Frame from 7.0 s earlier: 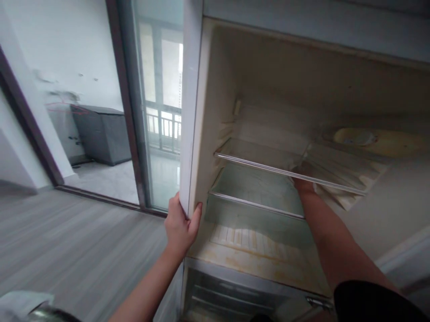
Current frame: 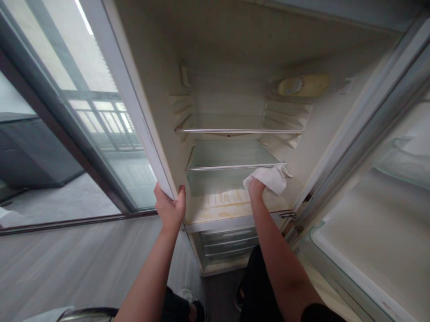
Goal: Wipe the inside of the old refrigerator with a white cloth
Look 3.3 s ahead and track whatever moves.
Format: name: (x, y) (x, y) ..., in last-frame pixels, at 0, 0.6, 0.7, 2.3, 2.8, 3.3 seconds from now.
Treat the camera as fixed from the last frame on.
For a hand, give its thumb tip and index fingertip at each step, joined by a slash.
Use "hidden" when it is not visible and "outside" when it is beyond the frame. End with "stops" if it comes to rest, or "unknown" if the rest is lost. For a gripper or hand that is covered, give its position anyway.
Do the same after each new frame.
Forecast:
white cloth: (268, 179) (200, 180) (204, 181) (192, 177) (191, 179) (198, 205)
right hand: (251, 179)/(250, 172) (198, 189)/(188, 175) (205, 191)/(196, 174) (180, 179)/(171, 183) (176, 185)/(170, 189) (183, 204)/(176, 203)

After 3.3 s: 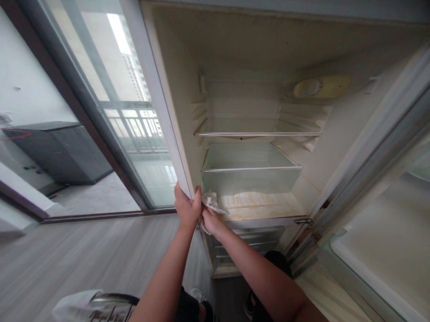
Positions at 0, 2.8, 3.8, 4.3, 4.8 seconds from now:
white cloth: (212, 206) (298, 192) (251, 194) (255, 210) (262, 235)
rimless glass fridge shelf: (247, 178) (247, 178) (248, 180) (256, 197) (263, 215)
left hand: (198, 189)/(182, 180) (198, 190)/(182, 180) (198, 190)/(182, 181) (198, 191)/(183, 182) (228, 214)/(225, 205)
right hand: (199, 204)/(192, 203) (278, 194)/(275, 187) (263, 187)/(256, 182) (269, 199)/(260, 195) (277, 221)/(269, 216)

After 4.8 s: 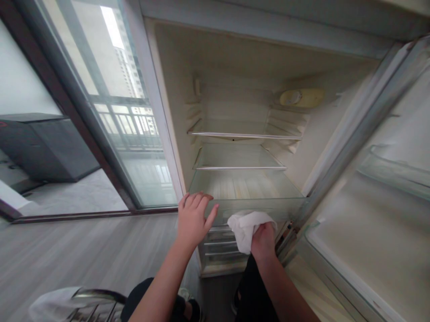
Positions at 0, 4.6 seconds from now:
white cloth: (247, 227) (207, 195)
rimless glass fridge shelf: (246, 207) (235, 216)
right hand: (261, 215)/(254, 211) (197, 194)/(196, 195)

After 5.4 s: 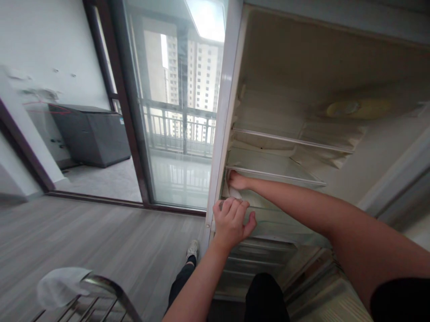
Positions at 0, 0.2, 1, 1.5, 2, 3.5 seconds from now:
white cloth: (232, 188) (232, 186) (253, 184) (247, 184) (240, 184) (250, 188)
right hand: (228, 181)/(225, 183) (228, 178)/(228, 175) (269, 189)/(257, 180) unknown

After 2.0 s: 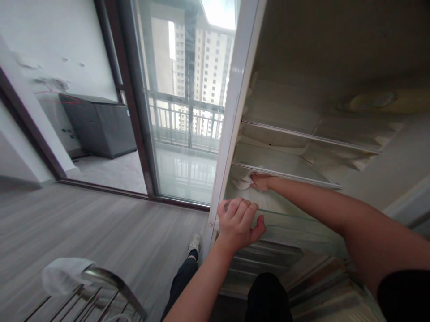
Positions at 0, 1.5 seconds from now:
white cloth: (246, 182) (257, 187)
right hand: (248, 186)/(246, 178) (253, 194)/(250, 190)

